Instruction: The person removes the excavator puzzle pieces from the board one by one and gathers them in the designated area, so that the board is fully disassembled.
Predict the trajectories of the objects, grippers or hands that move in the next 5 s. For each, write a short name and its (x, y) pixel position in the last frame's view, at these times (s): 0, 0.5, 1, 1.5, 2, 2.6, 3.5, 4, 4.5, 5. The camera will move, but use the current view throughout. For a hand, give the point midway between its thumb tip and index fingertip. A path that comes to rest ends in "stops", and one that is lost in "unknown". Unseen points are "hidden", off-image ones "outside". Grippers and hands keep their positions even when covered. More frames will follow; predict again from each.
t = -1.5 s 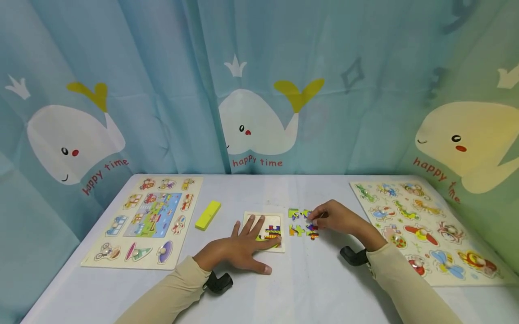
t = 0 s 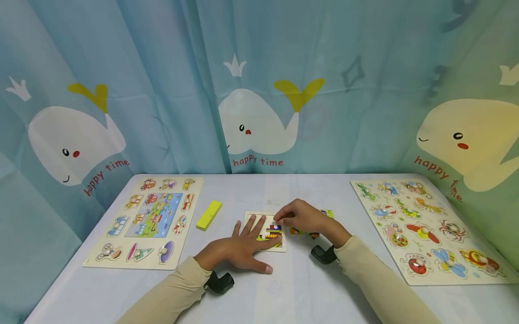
purple and red striped jigsaw piece: (274, 231) (274, 231) (274, 230) (274, 227) (287, 223) (301, 222) (327, 226) (329, 230) stops
right hand: (287, 222) (285, 224) (283, 227) (283, 222) (296, 218) (312, 218) (337, 223) (338, 227) (332, 221) (314, 218)

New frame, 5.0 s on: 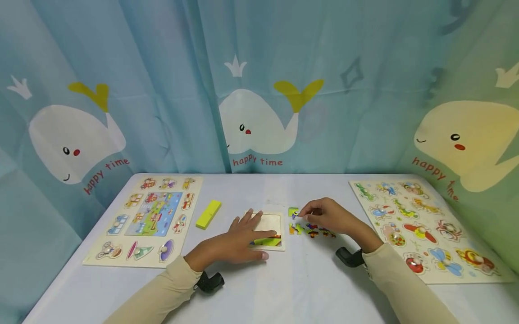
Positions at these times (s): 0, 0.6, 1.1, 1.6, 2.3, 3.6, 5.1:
green and blue corner jigsaw piece: hidden (251, 239) (251, 239) (252, 238) (251, 238) (289, 230) (298, 246)
left hand: (281, 245) (269, 252) (268, 253) unknown
right hand: (313, 217) (285, 221) (271, 226) (266, 229) (261, 231) (298, 221) (308, 234)

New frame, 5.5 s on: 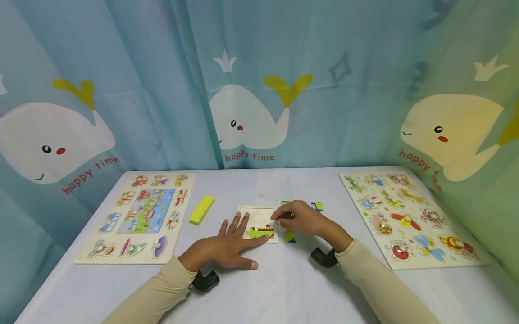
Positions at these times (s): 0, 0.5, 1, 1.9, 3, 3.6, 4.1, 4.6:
lime green edge jigsaw piece: (255, 233) (255, 233) (255, 234) (255, 232) (289, 226) (303, 230) (304, 236) (306, 238)
right hand: (285, 222) (271, 225) (268, 227) (264, 228) (300, 221) (312, 227) (312, 232) (314, 234)

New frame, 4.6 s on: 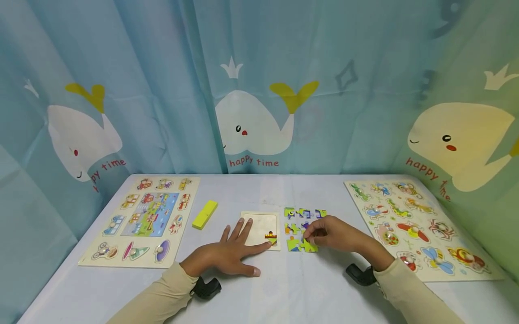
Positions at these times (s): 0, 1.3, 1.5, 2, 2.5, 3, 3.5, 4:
green and red corner jigsaw piece: (271, 238) (271, 238) (271, 238) (271, 238) (270, 238) (269, 238) (274, 236) (298, 238)
right hand: (317, 242) (306, 230) (296, 230) (282, 231) (280, 231) (279, 236) (283, 231) (307, 233)

